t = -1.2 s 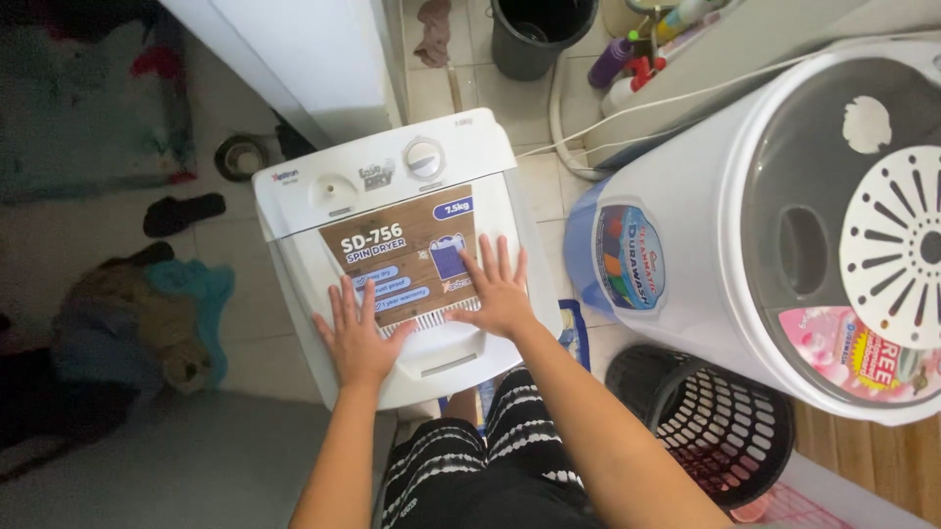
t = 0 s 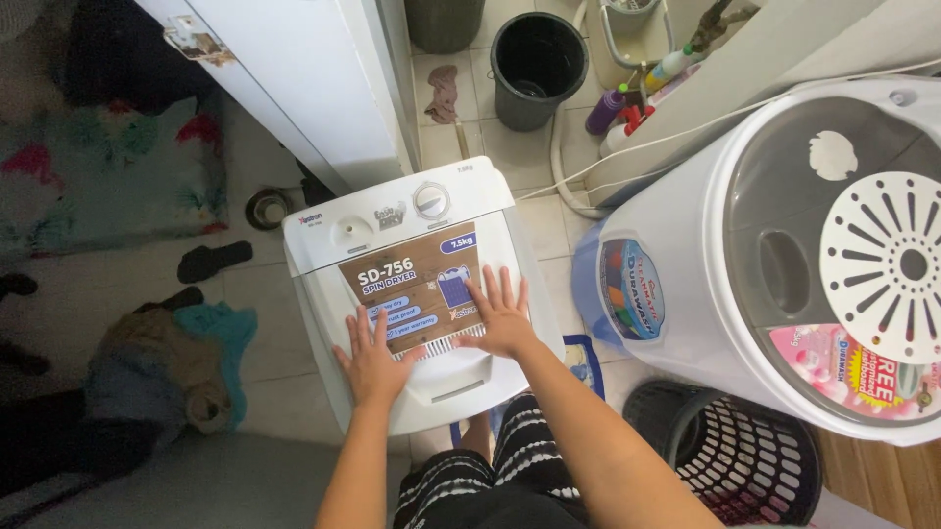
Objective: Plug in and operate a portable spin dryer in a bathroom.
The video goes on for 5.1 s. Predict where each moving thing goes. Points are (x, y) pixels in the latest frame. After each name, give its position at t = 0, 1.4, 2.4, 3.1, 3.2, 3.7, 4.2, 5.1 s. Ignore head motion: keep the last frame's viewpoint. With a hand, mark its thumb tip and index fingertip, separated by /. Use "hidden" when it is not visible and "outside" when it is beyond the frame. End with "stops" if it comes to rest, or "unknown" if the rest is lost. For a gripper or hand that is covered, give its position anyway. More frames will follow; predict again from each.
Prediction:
left hand: (425, 352)/(379, 311) (427, 354)/(382, 312) (533, 325)/(498, 273) (653, 246)/(626, 189) (663, 240)/(638, 182) (711, 184)/(695, 120) (715, 118)/(711, 52) (696, 70)/(695, 2)
right hand: (453, 348)/(469, 279) (462, 328)/(469, 282) (642, 274)/(661, 227) (739, 242)/(769, 193) (745, 238)/(779, 190) (762, 209)/(797, 160) (768, 128)/(804, 79) (788, 52)/outside

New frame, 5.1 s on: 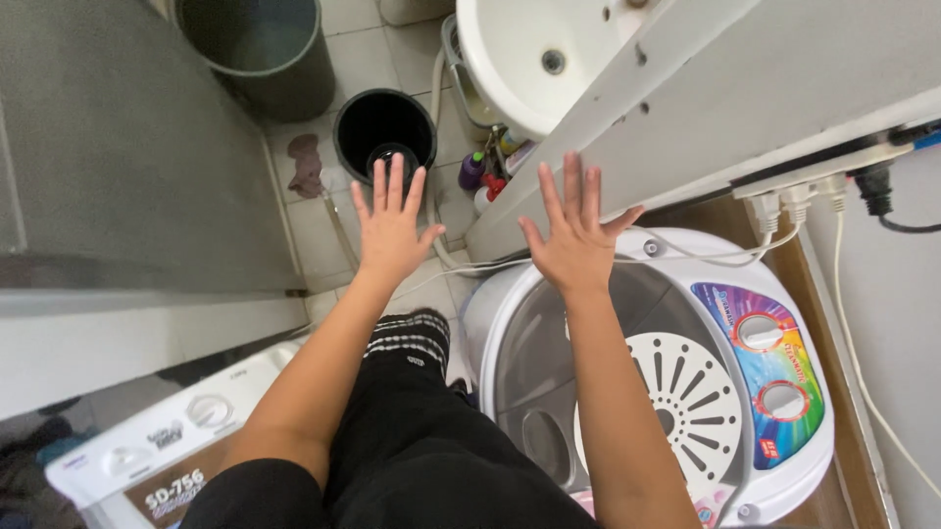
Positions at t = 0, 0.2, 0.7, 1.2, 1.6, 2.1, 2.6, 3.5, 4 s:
left hand: (443, 229)/(419, 166) (447, 229)/(423, 165) (411, 234)/(381, 170) (415, 193)/(376, 122) (424, 199)/(403, 130) (422, 185)/(407, 117) (415, 141)/(406, 74) (423, 96)/(427, 43) (436, 103)/(452, 61)
right hand: (523, 217)/(545, 165) (514, 217)/(538, 165) (530, 217)/(544, 164) (524, 206)/(545, 154) (524, 200)/(545, 149) (506, 203)/(534, 160) (526, 236)/(526, 207) (469, 129)/(497, 95) (456, 124)/(486, 93)

